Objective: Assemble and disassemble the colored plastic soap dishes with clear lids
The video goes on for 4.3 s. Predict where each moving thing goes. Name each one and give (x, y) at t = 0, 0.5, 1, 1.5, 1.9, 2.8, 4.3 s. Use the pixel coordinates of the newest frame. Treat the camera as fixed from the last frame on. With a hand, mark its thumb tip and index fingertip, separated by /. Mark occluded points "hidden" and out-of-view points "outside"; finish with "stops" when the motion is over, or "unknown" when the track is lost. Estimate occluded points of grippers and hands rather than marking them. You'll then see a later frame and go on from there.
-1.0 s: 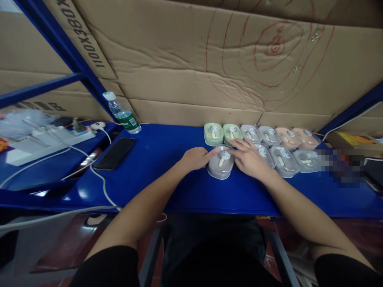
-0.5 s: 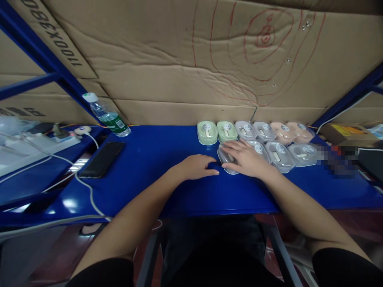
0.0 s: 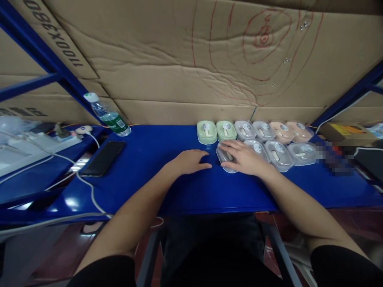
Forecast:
clear plastic lid: (227, 155) (227, 155) (219, 160) (218, 157) (220, 151) (141, 130) (139, 130)
gray-purple slotted soap dish body: (228, 159) (228, 158) (220, 163) (218, 160) (219, 164) (218, 160) (217, 160)
left hand: (212, 166)/(208, 155) (212, 166)/(208, 155) (212, 171)/(211, 144) (212, 169)/(215, 146) (213, 162)/(214, 140) (136, 129)/(135, 131) (126, 125)/(121, 120)
right hand: (221, 164)/(218, 147) (221, 165)/(218, 147) (222, 174)/(211, 151) (222, 172)/(215, 150) (222, 162)/(220, 144) (218, 170)/(211, 155) (220, 176)/(211, 155)

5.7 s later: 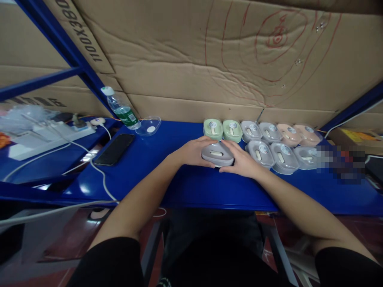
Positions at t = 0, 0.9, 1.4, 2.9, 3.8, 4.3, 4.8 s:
gray-purple slotted soap dish body: (217, 154) (226, 145) (219, 159) (172, 129) (166, 128) stops
cream soap dish tray: hidden (209, 161) (180, 148) (189, 150) (189, 149) (189, 138) (188, 133)
clear plastic lid: (260, 152) (260, 152) (260, 152) (260, 152) (260, 152) (264, 150) (243, 154)
gray-purple slotted soap dish body: (260, 155) (260, 155) (260, 155) (260, 155) (260, 155) (265, 154) (244, 158)
left hand: (214, 169)/(221, 143) (202, 166)/(203, 156) (171, 151)/(164, 150) (176, 133)/(169, 131) (188, 156)/(188, 141) (196, 137)/(187, 130) (192, 144)/(188, 133)
right hand: (219, 171)/(219, 138) (229, 155)/(232, 148) (228, 158)/(229, 155) (222, 163)/(218, 147) (222, 164)/(217, 151) (228, 155)/(226, 143) (230, 157)/(231, 144)

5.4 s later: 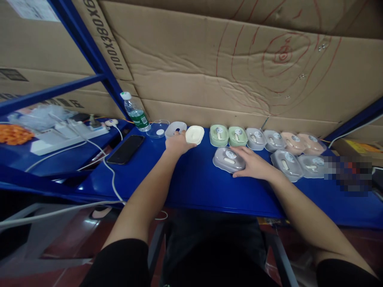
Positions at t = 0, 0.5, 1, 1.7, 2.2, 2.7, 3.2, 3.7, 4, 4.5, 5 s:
clear plastic lid: (229, 158) (228, 157) (238, 147) (156, 120) (158, 127) stops
gray-purple slotted soap dish body: (229, 161) (227, 162) (227, 163) (226, 162) (227, 162) (224, 162) (224, 159) (223, 155) (234, 147) (199, 131) (173, 119)
left hand: (196, 145)/(185, 133) (201, 138)/(192, 128) (224, 154)/(230, 145) (160, 125)/(156, 127) (164, 132)/(155, 131) (215, 172)/(219, 146) (217, 173)/(223, 146) (218, 167)/(223, 145) (218, 151)/(221, 138) unknown
right hand: (233, 176)/(228, 147) (230, 170)/(228, 146) (258, 142)/(247, 143) (236, 155)/(235, 150) (229, 174)/(225, 153) (227, 178)/(222, 153) (227, 175)/(228, 142) (229, 166)/(227, 147) (239, 151)/(242, 147) (235, 156)/(238, 140) (235, 157)/(234, 147)

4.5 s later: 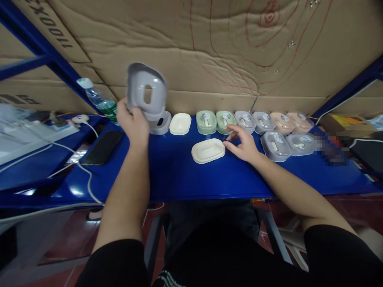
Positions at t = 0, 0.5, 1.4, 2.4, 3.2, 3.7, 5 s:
gray-purple slotted soap dish body: (182, 119) (153, 108) (157, 117) stops
cream soap dish tray: (208, 151) (208, 151) (207, 151) (210, 128) (182, 120) (181, 119) (178, 121)
clear plastic lid: (276, 144) (276, 144) (276, 144) (276, 144) (277, 140) (240, 143) (224, 134)
gray-purple slotted soap dish body: (276, 147) (276, 147) (276, 147) (276, 147) (278, 143) (241, 147) (224, 149)
right hand: (224, 143)/(225, 125) (223, 144)/(222, 133) (218, 155)/(214, 141) (226, 140)/(224, 130) (237, 144)/(244, 126) (225, 147)/(223, 131) (222, 153)/(224, 120)

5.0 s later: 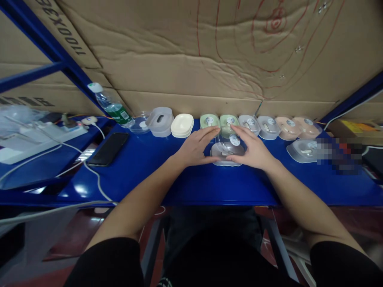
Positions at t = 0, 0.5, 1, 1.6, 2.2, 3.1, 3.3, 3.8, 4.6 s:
clear plastic lid: (227, 141) (193, 128) (139, 121) (141, 123) (141, 122) (137, 123) stops
gray-purple slotted soap dish body: (227, 155) (227, 155) (227, 155) (225, 155) (225, 156) (224, 154) (223, 155) (221, 152) (219, 148)
left hand: (219, 155)/(220, 133) (177, 118)/(180, 118) (131, 122)/(126, 119) (134, 124)/(136, 121) (130, 122)/(129, 124) (166, 128)/(163, 129) (167, 128)/(163, 128) (216, 168)/(219, 138) (215, 162)/(217, 136)
right hand: (225, 159)/(227, 126) (232, 151)/(230, 127) (228, 149)/(227, 136) (224, 168)/(220, 146) (225, 169)/(219, 145) (226, 170)/(220, 142) (225, 169)/(220, 140) (222, 169)/(218, 136) (221, 164)/(220, 137)

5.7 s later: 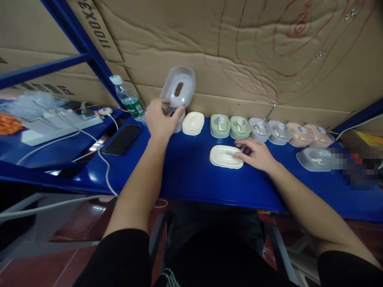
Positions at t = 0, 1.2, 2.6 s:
gray-purple slotted soap dish body: (178, 89) (171, 108) (173, 112)
cream soap dish tray: (227, 156) (226, 156) (241, 141)
left hand: (183, 108)/(170, 104) (175, 117)/(162, 114) (224, 150)/(229, 132)
right hand: (234, 154)/(234, 144) (230, 166)/(225, 150) (256, 132)/(254, 141)

